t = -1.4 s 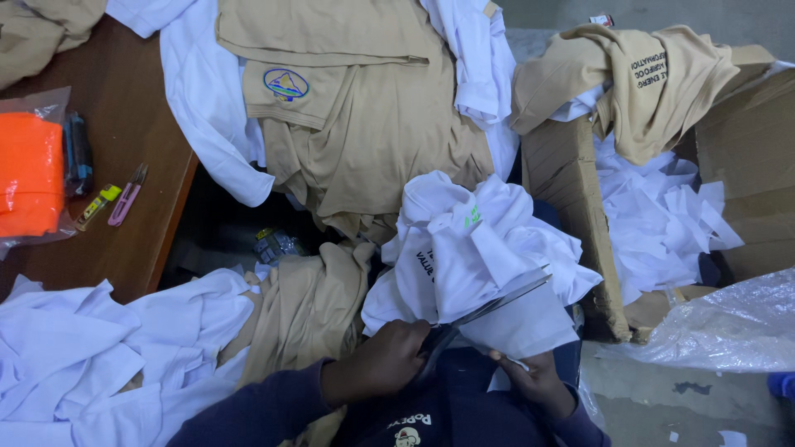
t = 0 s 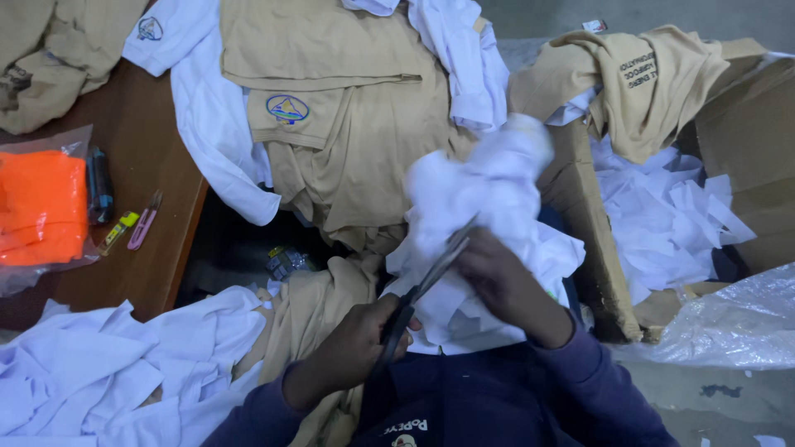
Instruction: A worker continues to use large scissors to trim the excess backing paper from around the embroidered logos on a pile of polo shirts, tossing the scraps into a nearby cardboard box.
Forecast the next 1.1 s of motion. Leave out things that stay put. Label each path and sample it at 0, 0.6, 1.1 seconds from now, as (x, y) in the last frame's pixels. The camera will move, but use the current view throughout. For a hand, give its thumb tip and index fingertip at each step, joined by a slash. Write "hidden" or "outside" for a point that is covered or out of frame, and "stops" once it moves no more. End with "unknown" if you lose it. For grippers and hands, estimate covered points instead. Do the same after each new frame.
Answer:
large black-handled scissors: (419, 288) (422, 310) (411, 364)
white polo shirt with embroidered text and backing paper: (478, 223) (455, 250) (453, 256)
left hand: (407, 342)/(414, 328) (408, 364)/(403, 360) (387, 413)/(375, 407)
right hand: (468, 264)/(461, 264) (499, 289)/(498, 295) (488, 294)/(490, 288)

